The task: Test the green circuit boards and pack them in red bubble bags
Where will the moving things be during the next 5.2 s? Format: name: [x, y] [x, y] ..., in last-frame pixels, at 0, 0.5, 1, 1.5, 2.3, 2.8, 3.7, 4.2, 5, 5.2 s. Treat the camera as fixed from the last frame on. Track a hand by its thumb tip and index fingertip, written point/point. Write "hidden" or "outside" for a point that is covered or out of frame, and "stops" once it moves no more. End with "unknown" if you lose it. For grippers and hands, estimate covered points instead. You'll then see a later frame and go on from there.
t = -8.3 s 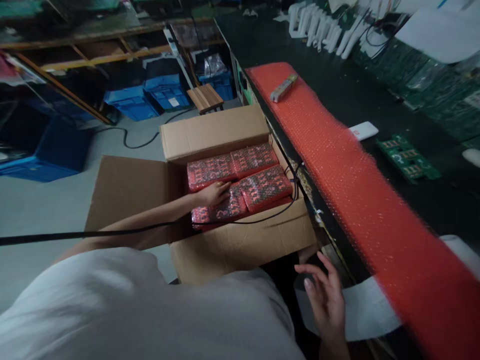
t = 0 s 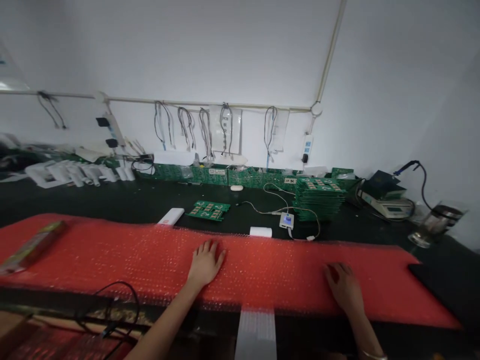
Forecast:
green circuit board: hidden hidden hidden hidden [258, 251] [292, 269] [351, 264] [355, 273] stops
green circuit board: hidden hidden hidden hidden [254, 255] [283, 273] [313, 272] stops
green circuit board: [209, 210] [212, 211] [213, 212] [216, 213] [249, 257] [275, 276] [272, 268] [281, 266] stops
left hand: [221, 251]/[216, 243] [211, 221]/[209, 215] [209, 222]/[215, 213] [210, 223]/[216, 215] [249, 231]/[250, 237] [270, 255]/[268, 263] [270, 256]/[259, 238] [300, 293]/[287, 259] [216, 224]/[218, 212] [211, 225]/[217, 213]
right hand: [326, 266]/[325, 266] [327, 269]/[331, 269] [329, 274]/[334, 274] [328, 270]/[334, 273] [266, 256]/[268, 256] [304, 273]/[306, 272] [363, 268]/[362, 269] [330, 290]/[332, 273] [341, 280]/[341, 268] [338, 273]/[338, 263]

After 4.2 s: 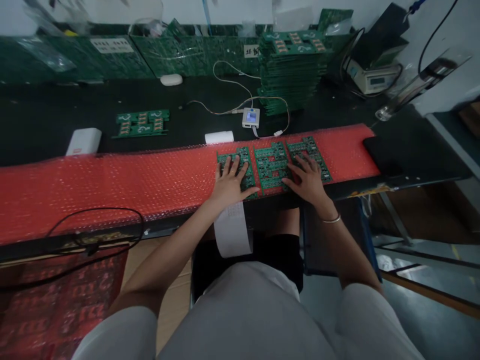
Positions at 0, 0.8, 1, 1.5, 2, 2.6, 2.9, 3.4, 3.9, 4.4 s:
green circuit board: [143, 124] [143, 125] [144, 125] [145, 121] [167, 143] [199, 174] [198, 175] [213, 176] stops
green circuit board: hidden hidden hidden [144, 126] [148, 150] [153, 185] [156, 184] [162, 184] [180, 183] [181, 180]
left hand: [257, 187]/[246, 162] [151, 142]/[149, 125] [146, 144]/[149, 126] [148, 129]/[140, 127] unknown
right hand: [284, 178]/[288, 165] [294, 171]/[296, 160] [292, 166]/[294, 156] [288, 161]/[289, 152] [215, 176]/[216, 165] [215, 175]/[215, 175] [195, 190]/[199, 180] [212, 195]/[212, 178] [212, 194]/[213, 179] [297, 174]/[303, 165]

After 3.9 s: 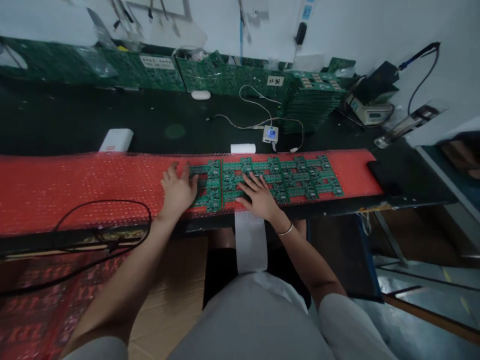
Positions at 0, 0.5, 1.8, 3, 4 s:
green circuit board: [315, 81] [315, 81] [315, 81] [315, 81] [334, 47]
left hand: [198, 177]/[190, 166] [192, 187]/[188, 181] [189, 188]/[191, 181] [188, 187]/[189, 177] [174, 188]/[180, 182]
right hand: [238, 198]/[238, 184] [313, 186]/[317, 179] [270, 199]/[272, 185] [282, 180]/[283, 167] [353, 68]/[348, 68]

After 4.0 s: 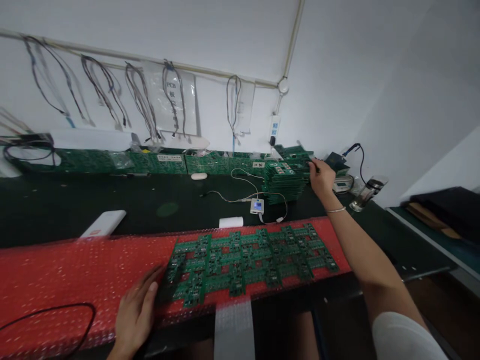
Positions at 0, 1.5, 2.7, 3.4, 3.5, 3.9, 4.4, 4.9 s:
green circuit board: [315, 249] [315, 249] [315, 249] [299, 250] [313, 246] [317, 243] stops
green circuit board: [293, 155] [191, 269] [149, 282] [152, 277] [153, 277] [156, 276] [151, 275] [151, 275]
thin cable with black plug: [227, 199] [227, 199] [227, 199] [227, 199] [227, 199] [227, 199] [226, 199] [234, 188]
left hand: [155, 280]/[164, 270] [168, 284]/[175, 268] [153, 288]/[156, 262] [166, 283]/[162, 260] [165, 280]/[162, 260] [164, 269]/[163, 257] [208, 199]/[204, 192] [234, 187]/[233, 188]
right hand: [309, 164]/[307, 162] [227, 253]/[229, 244] [180, 299]/[189, 272] [297, 239]/[301, 230] [315, 237]/[322, 231] [321, 244]/[329, 235] [309, 242]/[306, 234] [282, 234]/[276, 230]

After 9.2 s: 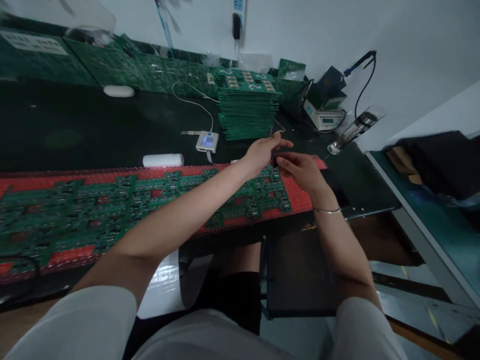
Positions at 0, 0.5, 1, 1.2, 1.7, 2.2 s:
thin cable with black plug: [276, 145] [273, 149] stops
left hand: [284, 129]/[290, 147] [164, 235]/[174, 230] [160, 274]/[163, 268] [160, 273]/[162, 269] [160, 280]/[167, 265] [156, 274]/[160, 270]

